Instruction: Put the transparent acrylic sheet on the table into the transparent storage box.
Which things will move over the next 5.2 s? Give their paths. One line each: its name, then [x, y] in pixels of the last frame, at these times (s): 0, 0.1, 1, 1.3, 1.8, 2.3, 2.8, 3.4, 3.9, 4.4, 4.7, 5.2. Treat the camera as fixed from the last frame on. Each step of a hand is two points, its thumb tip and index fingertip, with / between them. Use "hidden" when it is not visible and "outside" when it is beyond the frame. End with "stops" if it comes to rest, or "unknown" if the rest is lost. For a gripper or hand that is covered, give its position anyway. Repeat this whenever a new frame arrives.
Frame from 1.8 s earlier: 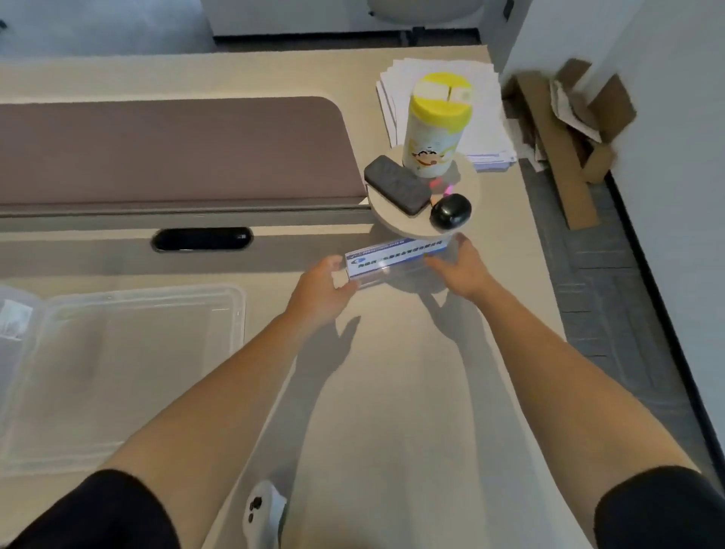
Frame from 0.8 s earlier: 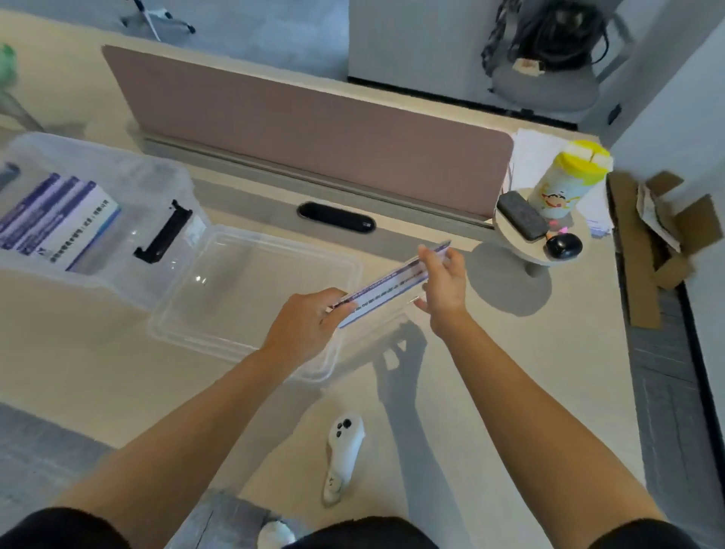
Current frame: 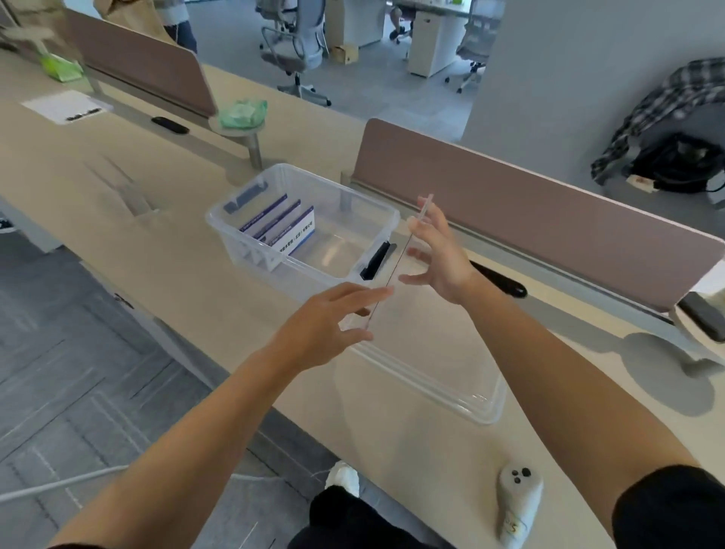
acrylic sign holder with purple and white card: [398, 264] [382, 242] [322, 202] [302, 225] [309, 242] [303, 234] [299, 225] stops
left hand: [373, 333]/[393, 283] [357, 307]/[374, 259] [275, 204]/[283, 190] [264, 215]/[269, 200] [267, 206]/[269, 189] [265, 202]/[265, 195] [264, 202]/[265, 191] [264, 201]/[265, 187] [264, 201]/[265, 187] [264, 201]/[265, 187] [251, 186]/[255, 178] [128, 181]/[129, 181]
right hand: [404, 221]/[412, 203] [380, 208]/[401, 183] [318, 183]/[349, 165] [294, 205]/[329, 200] [303, 225]/[329, 218] [281, 247]/[316, 223] [274, 234]/[312, 213] [272, 233]/[309, 214] [278, 240]/[312, 216] [278, 236]/[311, 214] [290, 201]/[299, 209] [167, 164]/[175, 172]

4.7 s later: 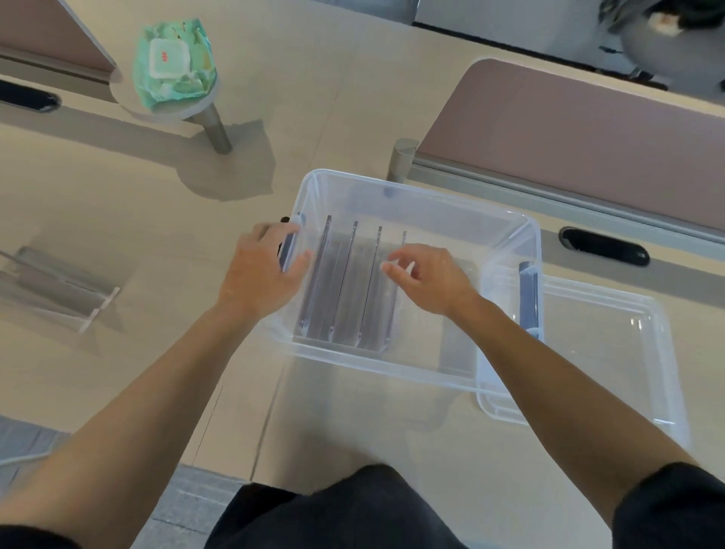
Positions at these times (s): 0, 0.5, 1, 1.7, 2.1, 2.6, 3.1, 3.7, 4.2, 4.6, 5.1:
acrylic sign holder with purple and white card: [43, 299] [43, 299] [43, 299] [28, 291] [42, 294] [71, 274] [201, 241] [375, 252] [428, 227] [444, 265] [423, 305]
left hand: [306, 252]/[298, 229] [89, 347]/[93, 348] [17, 329]/[6, 318] outside outside outside [93, 268]/[65, 267] [274, 282]/[279, 259] [396, 263]/[398, 244] [380, 310]/[373, 284] [315, 295]/[304, 265]
right hand: [384, 262]/[386, 258] [157, 292]/[176, 297] [37, 245]/[63, 244] outside/[13, 291] [16, 297]/[36, 297] [14, 256]/[31, 254] [178, 203]/[183, 200] [430, 186]/[459, 174] [483, 150]/[492, 147] [458, 203]/[460, 207] [415, 259]/[416, 253]

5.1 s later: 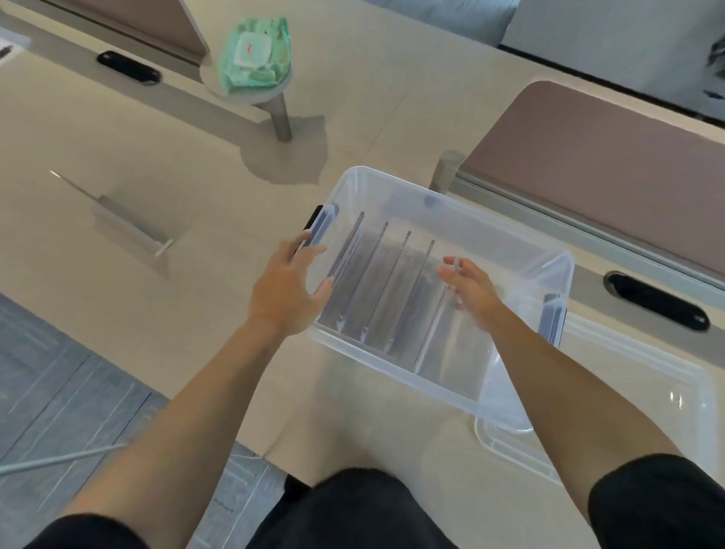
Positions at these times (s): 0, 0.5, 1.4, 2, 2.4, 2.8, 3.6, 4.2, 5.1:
acrylic sign holder with purple and white card: [119, 217] [119, 217] [119, 217] [119, 217] [119, 217] [119, 217] [119, 217] [132, 211] [148, 177]
left hand: [329, 280]/[325, 249] [325, 282]/[329, 262] [322, 280]/[325, 260] [321, 281]/[325, 260] [320, 282]/[325, 260] [321, 282]/[324, 259] [159, 237]/[153, 234] [147, 220]/[108, 217] [119, 216]/[103, 186]
right hand: [436, 268]/[440, 263] [423, 334]/[461, 269] [408, 348]/[438, 276] [413, 341]/[442, 273] [413, 339]/[442, 272] [413, 339]/[441, 273] [224, 223]/[240, 228] [66, 172]/[86, 158] [68, 138]/[95, 120]

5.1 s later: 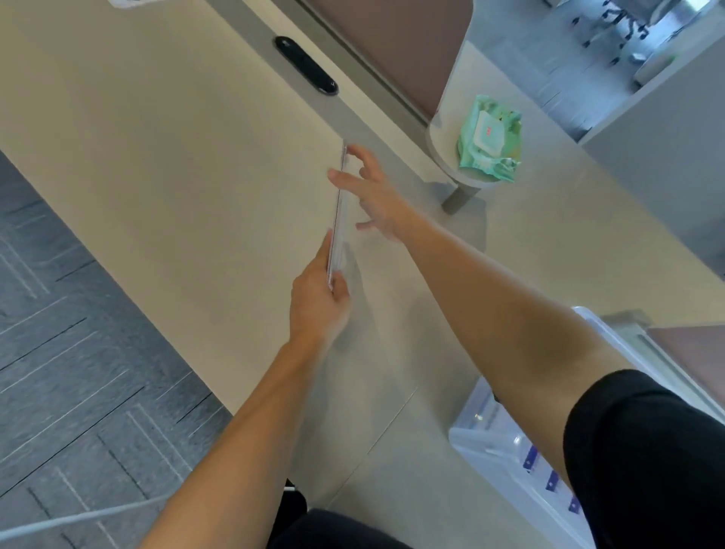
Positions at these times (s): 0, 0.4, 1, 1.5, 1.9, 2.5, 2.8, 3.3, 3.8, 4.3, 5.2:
acrylic sign holder with purple and white card: [339, 215] [532, 242] outside outside outside [609, 480] [603, 478] [626, 500] [618, 489] stops
left hand: [333, 269]/[326, 229] [565, 348]/[552, 286] outside outside outside [608, 502]/[594, 473] [602, 498]/[592, 481] [596, 495]/[583, 482] [589, 488]/[573, 475] stops
right hand: [327, 172]/[344, 154] [569, 195]/[572, 148] outside outside outside [640, 477]/[658, 434] [626, 479]/[640, 432] outside/[654, 481] outside/[650, 475] outside/[649, 472] outside/[656, 477]

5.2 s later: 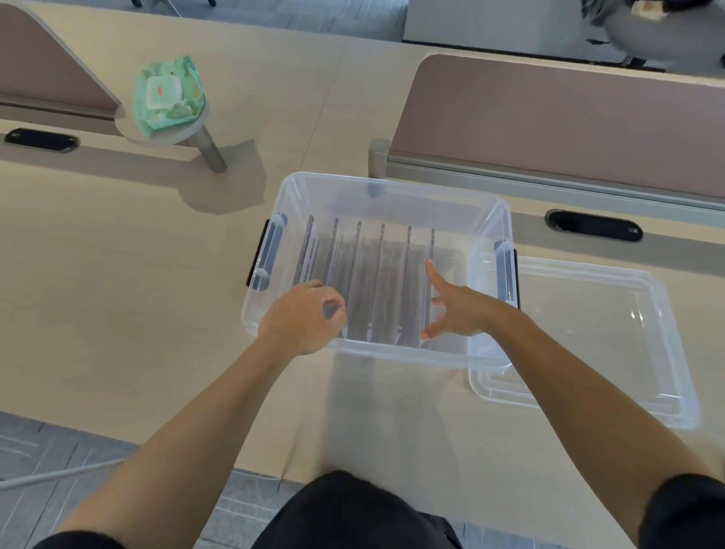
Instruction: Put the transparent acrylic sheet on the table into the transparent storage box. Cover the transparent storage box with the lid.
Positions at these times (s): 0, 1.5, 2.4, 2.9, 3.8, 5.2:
transparent storage box lid: [580, 338] [580, 338] [569, 333] [720, 261] [666, 334] [673, 288]
left hand: [342, 308]/[344, 303] [593, 306]/[572, 265] [572, 290]/[550, 253] outside/[692, 199] [701, 409]/[640, 381] [547, 295]/[490, 243]
right hand: [419, 338]/[426, 260] [645, 315]/[650, 281] [630, 309]/[625, 264] outside outside outside

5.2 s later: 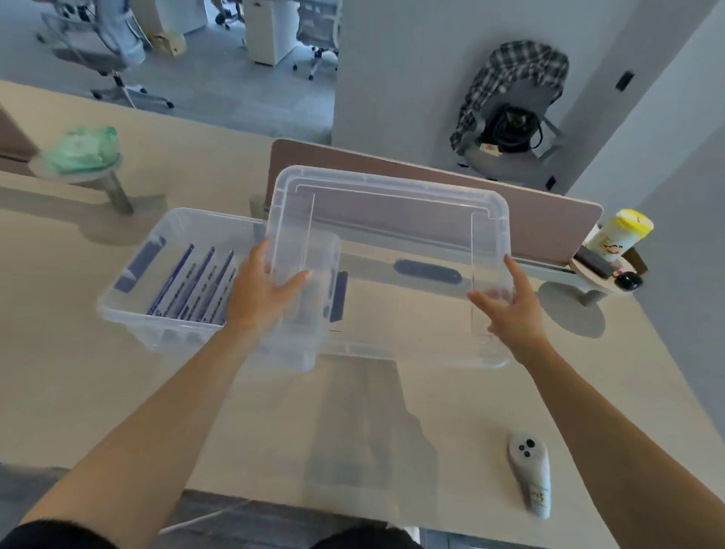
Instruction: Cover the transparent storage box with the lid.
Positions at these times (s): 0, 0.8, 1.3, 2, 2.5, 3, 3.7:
transparent storage box lid: [387, 267] [225, 266] [227, 274] [230, 276] [237, 282] stops
left hand: [309, 268]/[277, 237] [136, 264]/[115, 247] [118, 261]/[135, 247] [216, 252]/[215, 230] [235, 267]/[233, 238] [172, 235]/[152, 220] [189, 231]/[140, 243]
right hand: [469, 289]/[503, 256] [321, 272]/[332, 248] [321, 285]/[328, 268] [251, 258]/[267, 234] [243, 263]/[260, 243] [306, 254]/[349, 234] [281, 237]/[336, 265]

